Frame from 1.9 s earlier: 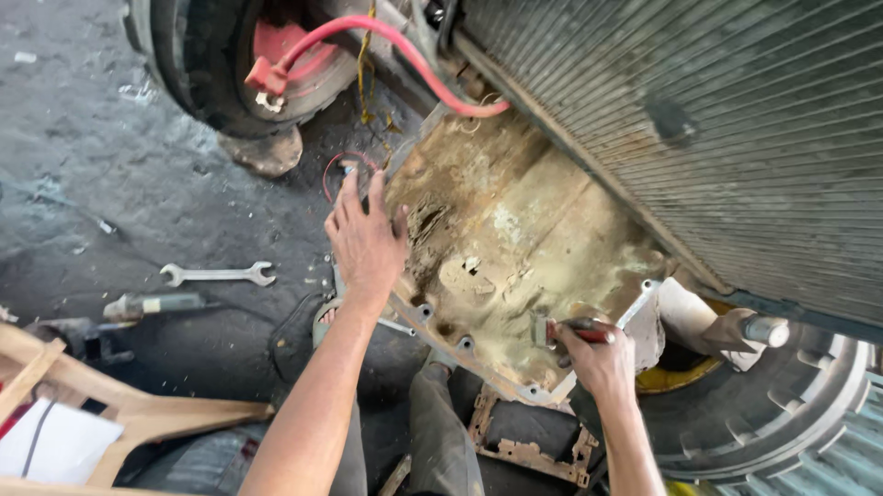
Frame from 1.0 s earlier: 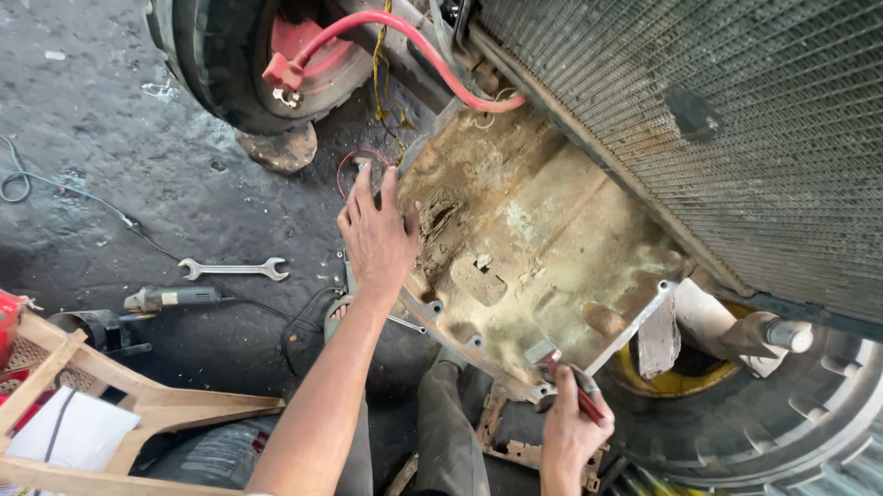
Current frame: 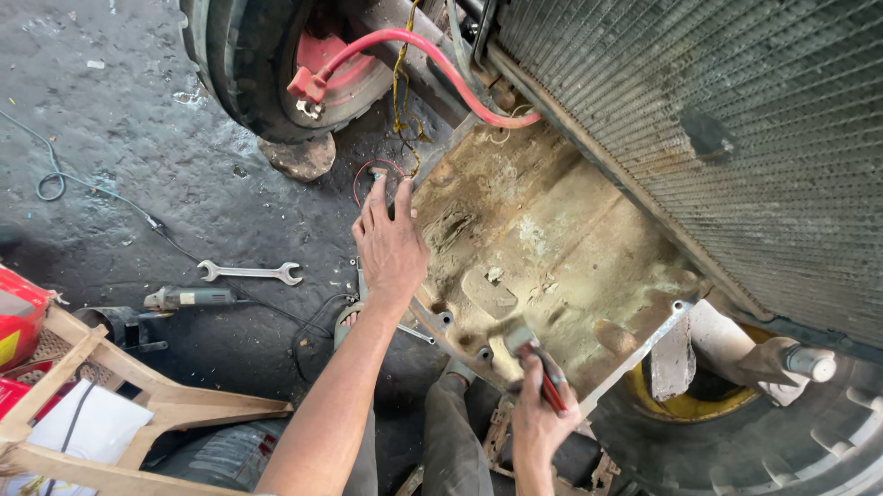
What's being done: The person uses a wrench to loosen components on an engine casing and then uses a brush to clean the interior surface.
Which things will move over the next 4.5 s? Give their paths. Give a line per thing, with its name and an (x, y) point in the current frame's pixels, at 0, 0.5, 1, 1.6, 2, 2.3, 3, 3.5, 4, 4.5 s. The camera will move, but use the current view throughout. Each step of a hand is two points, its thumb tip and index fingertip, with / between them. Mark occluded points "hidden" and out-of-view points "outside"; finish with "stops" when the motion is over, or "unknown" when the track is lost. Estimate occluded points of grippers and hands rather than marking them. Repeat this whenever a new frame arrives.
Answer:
red-handled paintbrush: (539, 366) (555, 356) (580, 354) (602, 339) (601, 329) (608, 342) (584, 386) (580, 357) (533, 406) (574, 331)
right hand: (541, 364)/(544, 356) (553, 367)/(561, 354) (575, 362)/(585, 352) (600, 344)/(607, 342) (608, 333)/(606, 335) (602, 346)/(598, 343) (578, 381)/(582, 367) (559, 378)/(565, 366) (548, 395)/(552, 378) (572, 367)/(555, 354)

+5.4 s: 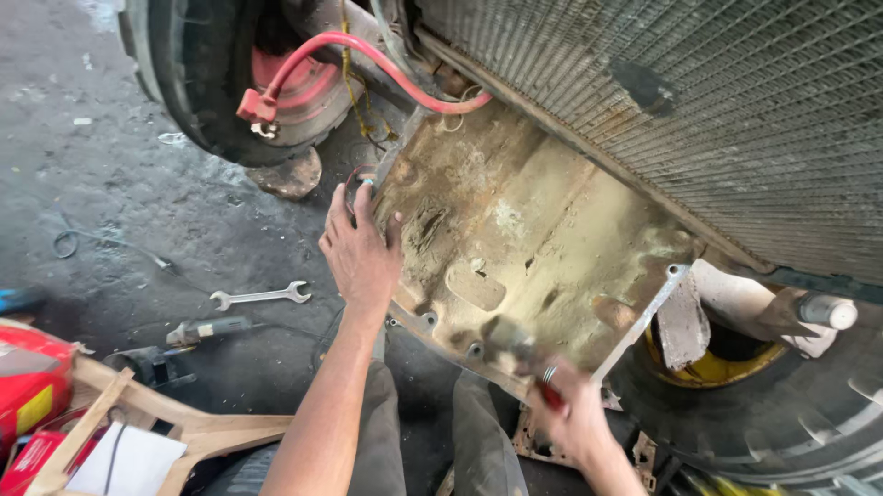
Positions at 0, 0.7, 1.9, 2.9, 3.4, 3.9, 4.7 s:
red-handled paintbrush: (533, 365) (532, 341) (513, 311) (539, 296) (598, 311) (533, 358) (578, 311)
right hand: (551, 373)/(534, 354) (535, 361)/(530, 345) (512, 323)/(523, 306) (544, 311)/(552, 292) (594, 325)/(603, 310) (555, 363)/(555, 346) (569, 341)/(569, 332)

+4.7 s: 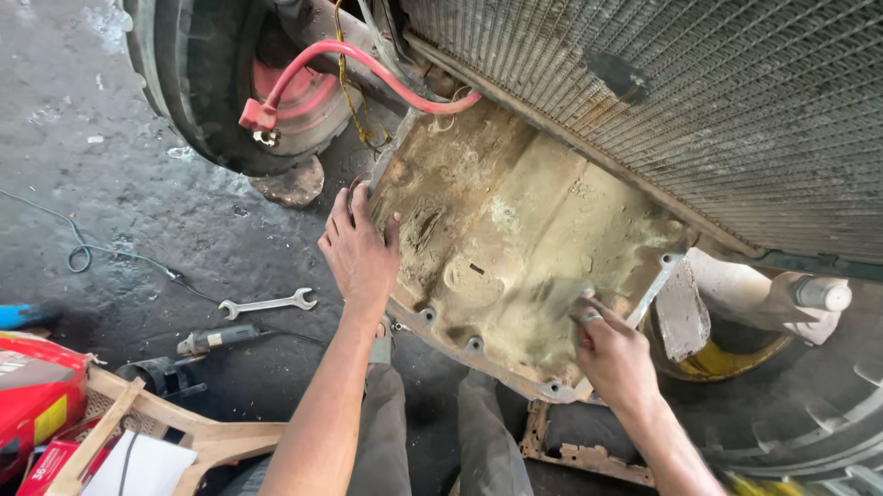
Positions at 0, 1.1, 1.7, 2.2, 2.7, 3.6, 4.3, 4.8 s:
red-handled paintbrush: (577, 313) (560, 367) (559, 356) (574, 333) (575, 344) (652, 258) (662, 259) (623, 310)
right hand: (569, 343)/(569, 334) (562, 357)/(565, 352) (558, 365)/(561, 348) (544, 375)/(553, 345) (542, 376)/(549, 350) (633, 272)/(647, 267) (636, 268)/(651, 256) (609, 314)/(617, 300)

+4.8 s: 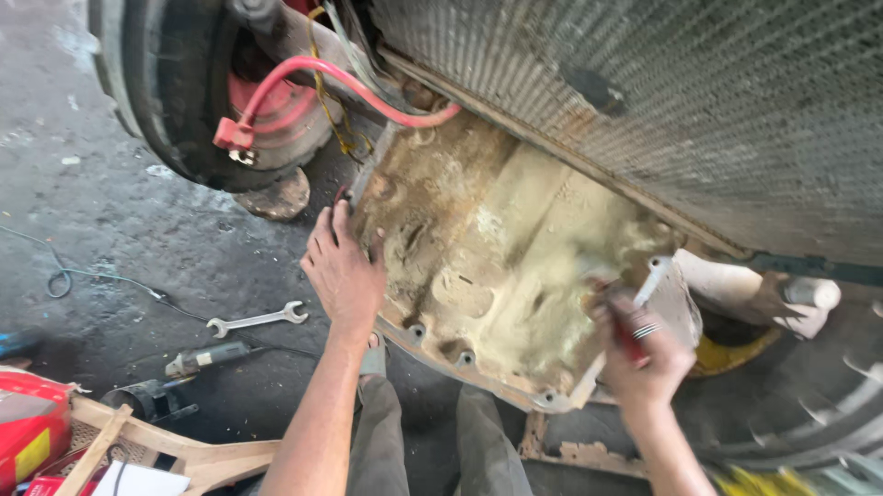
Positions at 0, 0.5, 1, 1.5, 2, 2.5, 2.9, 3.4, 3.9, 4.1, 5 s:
red-handled paintbrush: (615, 313) (554, 374) (566, 332) (545, 375) (599, 267) (545, 322) (573, 264) (561, 325) (620, 260) (577, 329) (601, 230)
right hand: (602, 318)/(609, 304) (565, 385)/(552, 374) (551, 376)/(558, 383) (548, 377)/(549, 381) (578, 315)/(581, 315) (567, 338)/(561, 335) (575, 285)/(574, 270) (577, 329)/(575, 316) (601, 299)/(603, 290) (584, 321)/(572, 308) (555, 274)/(560, 266)

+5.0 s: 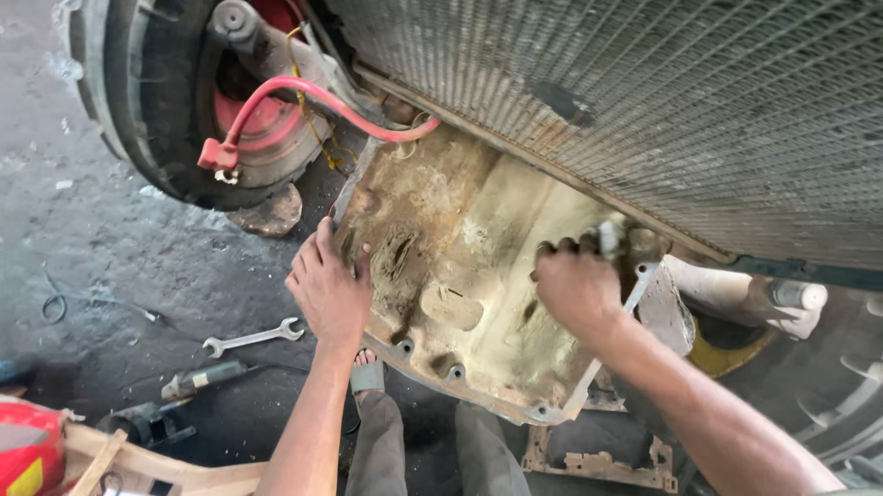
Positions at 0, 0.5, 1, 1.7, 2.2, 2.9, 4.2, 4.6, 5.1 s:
red-handled paintbrush: (590, 244) (592, 244) (603, 247) (592, 232) (601, 234) (653, 253) (641, 243) (637, 218) (630, 220)
right hand: (546, 289)/(552, 281) (548, 264)/(558, 258) (566, 271)/(575, 257) (568, 254)/(572, 236) (586, 250)/(589, 234) (671, 274)/(675, 267) (660, 267)/(651, 226) (647, 257)/(618, 205) (638, 270)/(618, 207)

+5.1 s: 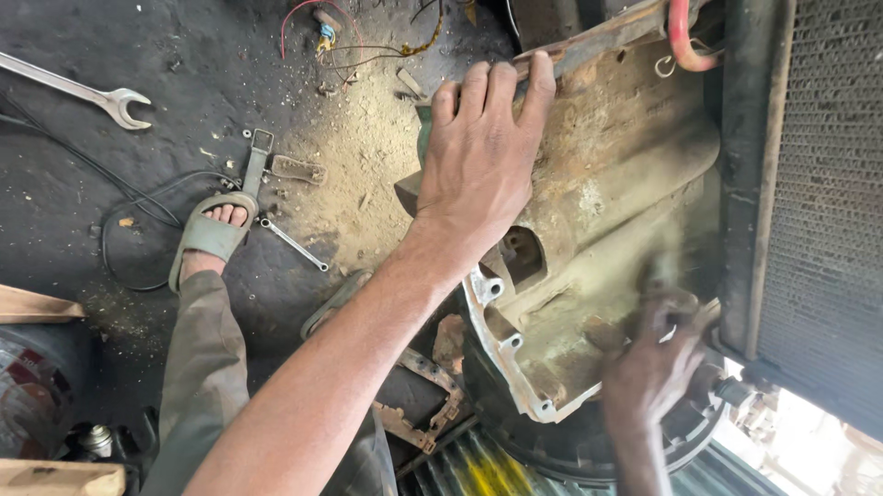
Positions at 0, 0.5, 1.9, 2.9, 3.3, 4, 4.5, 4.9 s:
red-handled paintbrush: (662, 300) (665, 274) (719, 229) (726, 288) (716, 277) (686, 335) (665, 356) (639, 340)
left hand: (509, 124)/(535, 56) (515, 124)/(536, 57) (539, 129)/(544, 61) (568, 176)/(555, 102) (575, 169)/(563, 102) (548, 163)/(552, 86) (531, 152)/(556, 90) (509, 168)/(550, 92)
right hand: (628, 335)/(666, 287) (641, 318)/(668, 282) (694, 257)/(706, 258) (695, 271)/(721, 268) (695, 279)/(718, 269) (696, 380)/(710, 349) (673, 397)/(678, 363) (660, 373)/(668, 345)

